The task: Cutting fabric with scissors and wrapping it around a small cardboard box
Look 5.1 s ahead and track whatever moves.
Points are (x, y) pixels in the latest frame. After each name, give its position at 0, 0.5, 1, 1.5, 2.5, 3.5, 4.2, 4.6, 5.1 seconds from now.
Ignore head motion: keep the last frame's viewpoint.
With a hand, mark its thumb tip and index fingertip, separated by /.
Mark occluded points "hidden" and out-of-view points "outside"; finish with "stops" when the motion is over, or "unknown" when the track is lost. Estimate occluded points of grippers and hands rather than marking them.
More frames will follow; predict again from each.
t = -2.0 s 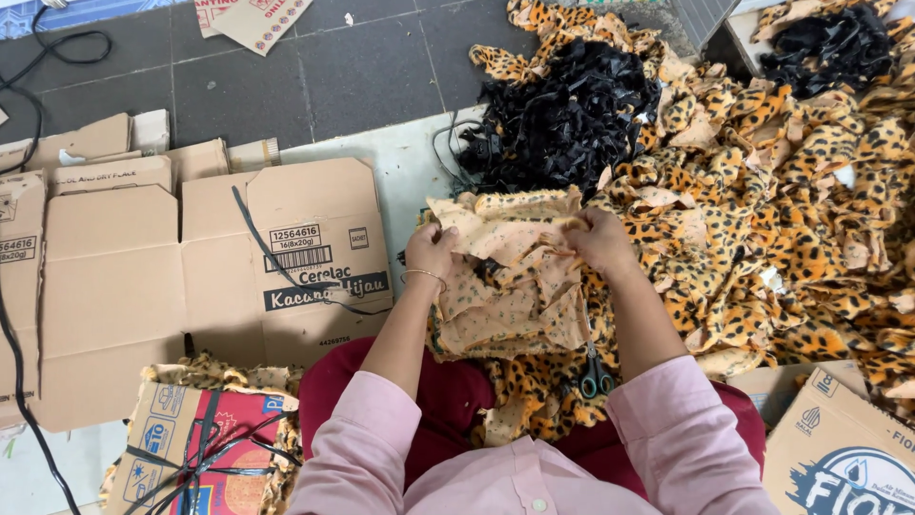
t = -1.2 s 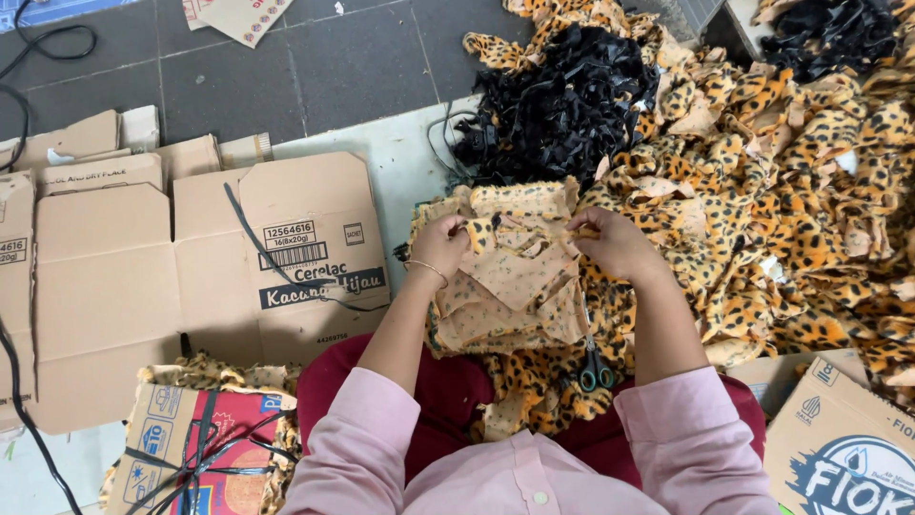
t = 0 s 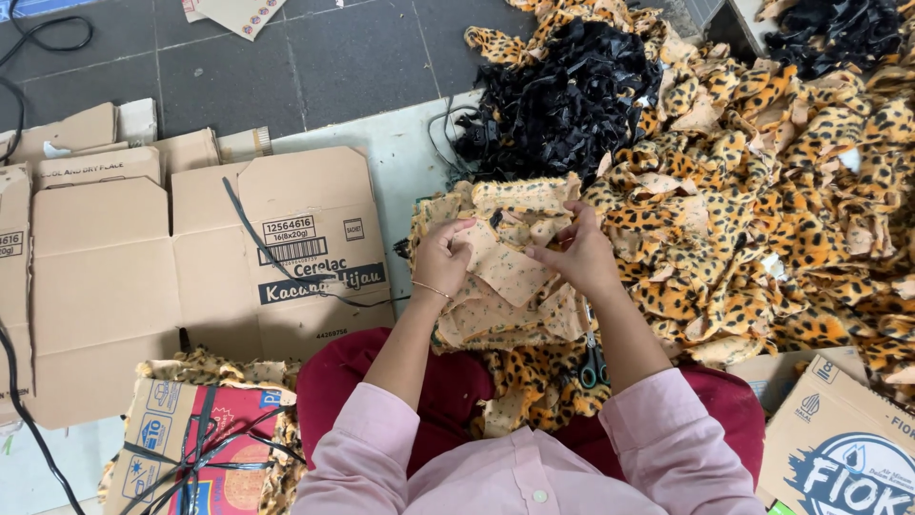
V-shaped leopard fabric strip: (509, 267) (514, 242) (500, 253) (506, 250) (504, 266) (524, 246) (517, 242) (512, 251) (517, 260)
left hand: (472, 249)/(477, 221) (455, 232)/(451, 202) (440, 250)/(447, 210) (450, 246)/(450, 197) (460, 249)/(484, 202) (541, 293)/(531, 244) (538, 292)/(533, 250) (530, 294)/(531, 265) (548, 314)/(518, 252)
right hand: (529, 257)/(567, 212) (583, 199)/(603, 176) (559, 215)/(555, 195) (558, 197)/(567, 177) (541, 227)/(546, 186) (578, 209)/(592, 178) (551, 198)/(550, 178) (540, 209)/(543, 193) (529, 224)/(533, 198)

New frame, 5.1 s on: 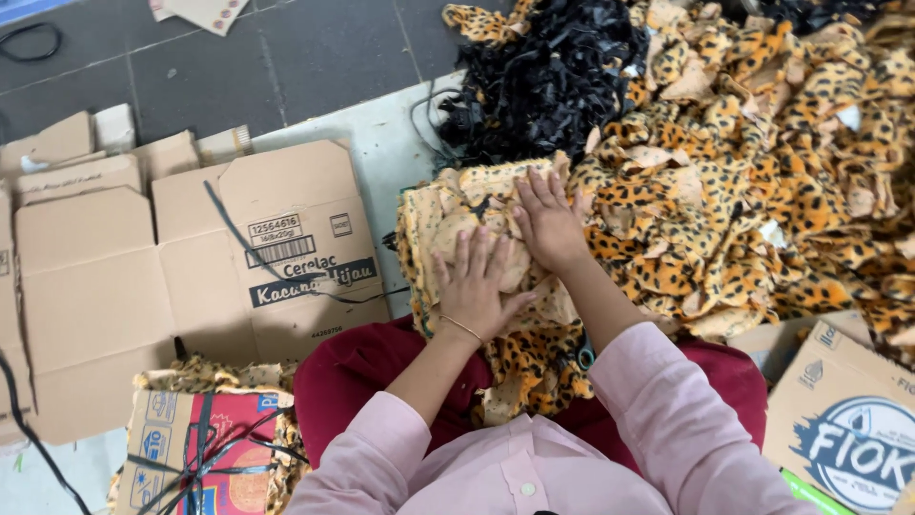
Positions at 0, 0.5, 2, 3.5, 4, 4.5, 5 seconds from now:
long leopard fabric scrap: hidden hidden (518, 259) (502, 297) (499, 304) stops
angled leopard fabric strip: hidden hidden hidden hidden hidden (690, 285) (621, 267)
left hand: (538, 300)/(503, 238) (538, 308)/(512, 244) (494, 277)/(484, 263) (492, 310)/(492, 294) (530, 304)/(536, 283) (609, 333)/(626, 299) (594, 298)/(582, 284)
right hand: (514, 208)/(517, 181) (521, 210)/(518, 183) (562, 256)/(556, 243) (523, 290)/(523, 278) (598, 277)/(599, 266) (662, 289)/(668, 276) (630, 273)/(621, 258)

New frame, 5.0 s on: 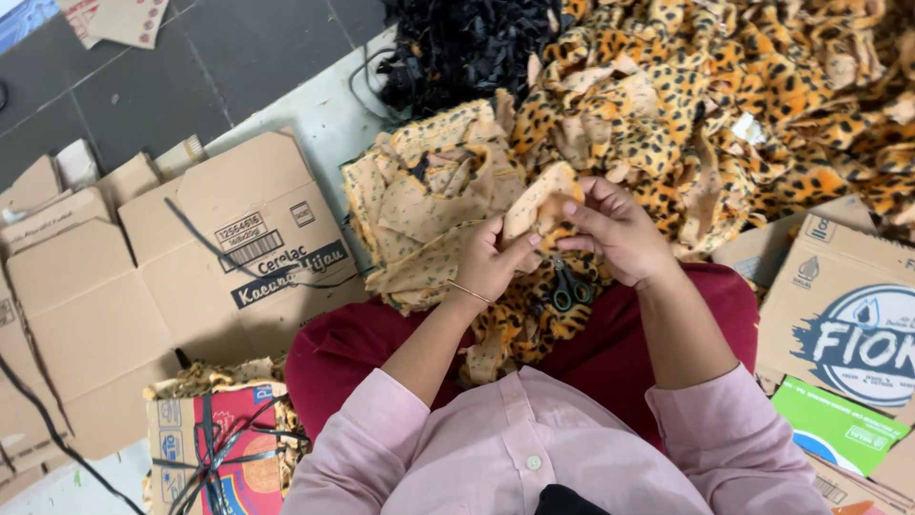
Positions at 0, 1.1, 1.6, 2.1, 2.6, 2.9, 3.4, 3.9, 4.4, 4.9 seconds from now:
angled leopard fabric strip: (543, 200) (420, 170) (422, 168) (422, 172) (421, 171) (418, 174) (408, 182) stops
left hand: (538, 238)/(527, 226) (397, 216)/(385, 197) (382, 214)/(373, 200) (396, 242)/(375, 229) (376, 250)/(366, 247) (390, 247)/(367, 257) (427, 204)/(417, 167) (420, 214)/(404, 180) (419, 221)/(402, 186) (491, 214)/(486, 154)
right hand: (563, 205)/(557, 190) (462, 204)/(483, 174) (484, 158)/(483, 136) (479, 206)/(476, 187) (515, 225)/(518, 225) (510, 240)/(522, 235) (422, 193)/(414, 161) (410, 199)/(403, 169) (412, 206)/(403, 176) (613, 165)/(621, 137)

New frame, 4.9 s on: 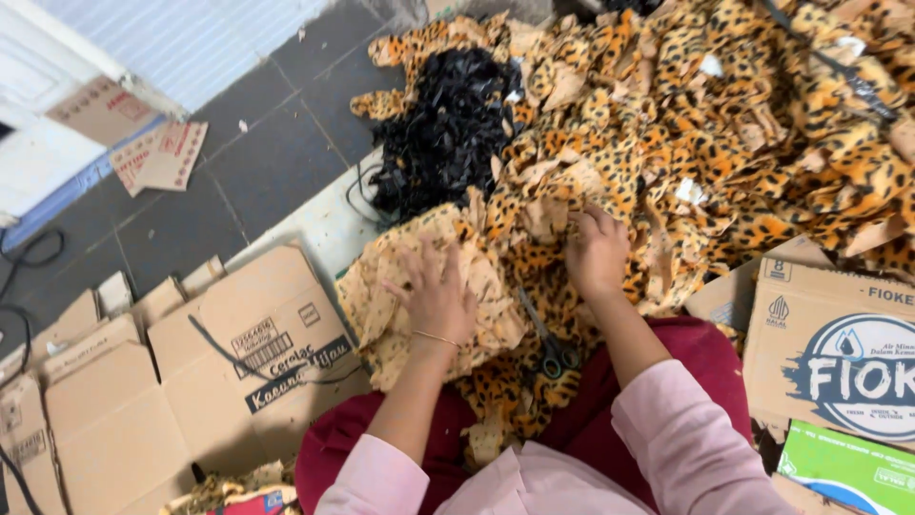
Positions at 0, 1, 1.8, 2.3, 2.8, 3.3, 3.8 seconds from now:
pale small-spotted leopard fabric piece: (579, 222) (466, 266) (450, 248) (438, 231) (453, 250) (443, 246) (443, 246)
left hand: (466, 296)/(454, 246) (445, 253)/(430, 259) (439, 257)/(413, 241) (420, 264)/(406, 224) (436, 265)/(431, 237) (472, 275)/(457, 245) (473, 279)/(457, 248)
right hand: (570, 239)/(571, 216) (512, 298)/(494, 288) (479, 266)/(470, 241) (458, 259)/(455, 227) (470, 283)/(473, 256) (486, 277)/(486, 254) (552, 256)/(558, 230)

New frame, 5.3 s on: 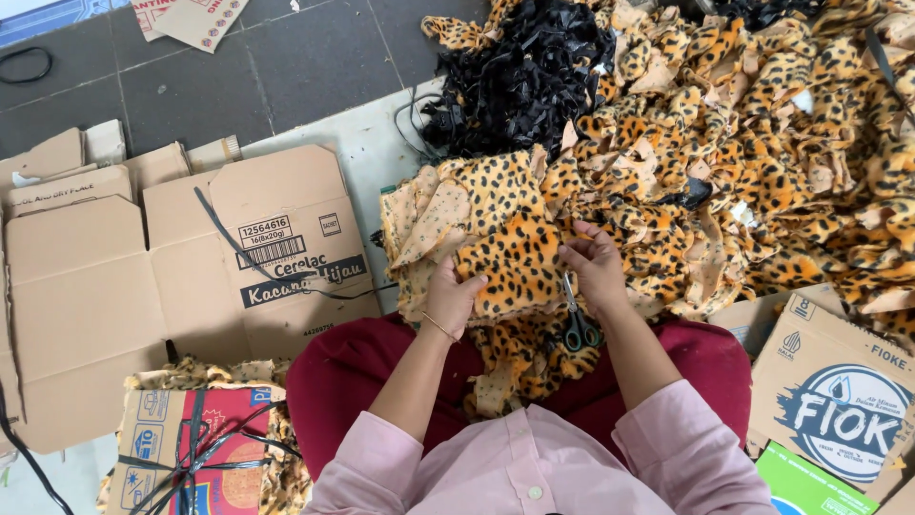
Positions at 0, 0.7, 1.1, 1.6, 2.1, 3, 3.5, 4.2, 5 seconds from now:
orange rectangular leopard fabric piece: (512, 266) (512, 277) (511, 273) (572, 279) stops
small leopard fabric piece: hidden hidden hidden (627, 244) (625, 225) (584, 222) (589, 244) (578, 240) (597, 250)
scissors with black and green handles: (576, 320) (576, 320) (576, 320) (576, 320) (576, 320) (571, 328) (563, 304) (632, 282) (624, 255)
left hand: (489, 274)/(474, 250) (470, 299)/(477, 272) (463, 302)/(468, 278) (541, 282)/(547, 268) (617, 247)/(622, 218) (598, 220)/(591, 223) (585, 213)/(575, 194) (590, 234)/(578, 201) (616, 235)/(606, 228)
right hand: (558, 248)/(572, 226) (557, 271)/(554, 251) (553, 271)/(546, 253) (609, 259)/(619, 241) (633, 228)/(639, 219) (583, 308)/(580, 311) (582, 330)/(574, 322) (647, 314)/(630, 287) (633, 273)/(618, 262)

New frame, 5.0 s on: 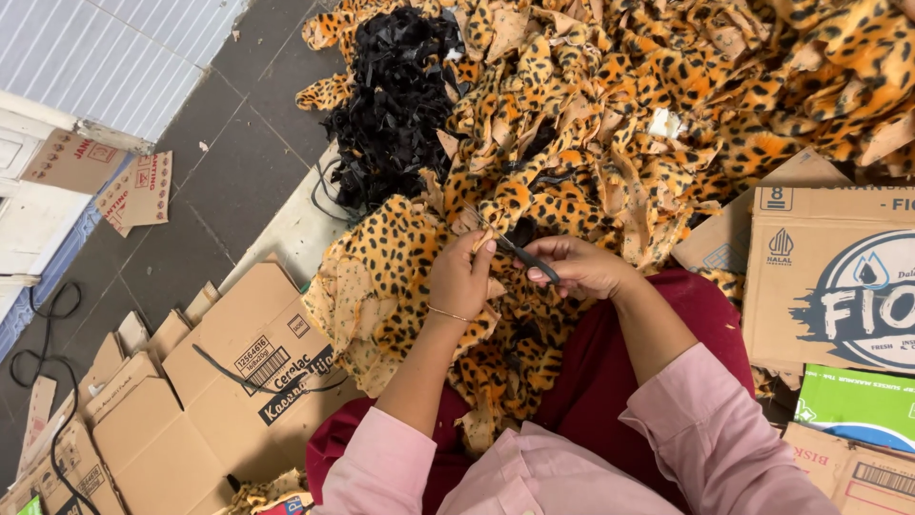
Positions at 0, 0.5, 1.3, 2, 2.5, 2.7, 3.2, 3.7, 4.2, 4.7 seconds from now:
small leopard fabric piece: (485, 265) (472, 279) (483, 284) (491, 290) (471, 275) (473, 268) (451, 282) (366, 315) (378, 294) (359, 298)
scissors with black and green handles: (518, 255) (517, 264) (508, 267) (502, 264) (518, 249) (516, 254) (484, 262) (369, 264) (389, 260) (373, 263)
left hand: (493, 244)/(488, 237) (466, 242)/(472, 253) (486, 261)/(490, 264) (497, 270)/(503, 273) (452, 249)/(454, 234) (459, 273)/(429, 237) (432, 287)/(401, 250) (370, 317)/(366, 305) (367, 310)/(365, 311) (357, 334)/(343, 315)
right hand: (524, 275)/(516, 263) (528, 280)/(523, 283) (521, 297)/(513, 281) (512, 289)/(509, 277) (492, 295)/(493, 252) (486, 286)/(498, 252) (467, 282)/(477, 256) (368, 310)/(361, 276) (413, 291)/(398, 263) (400, 285)/(383, 260)

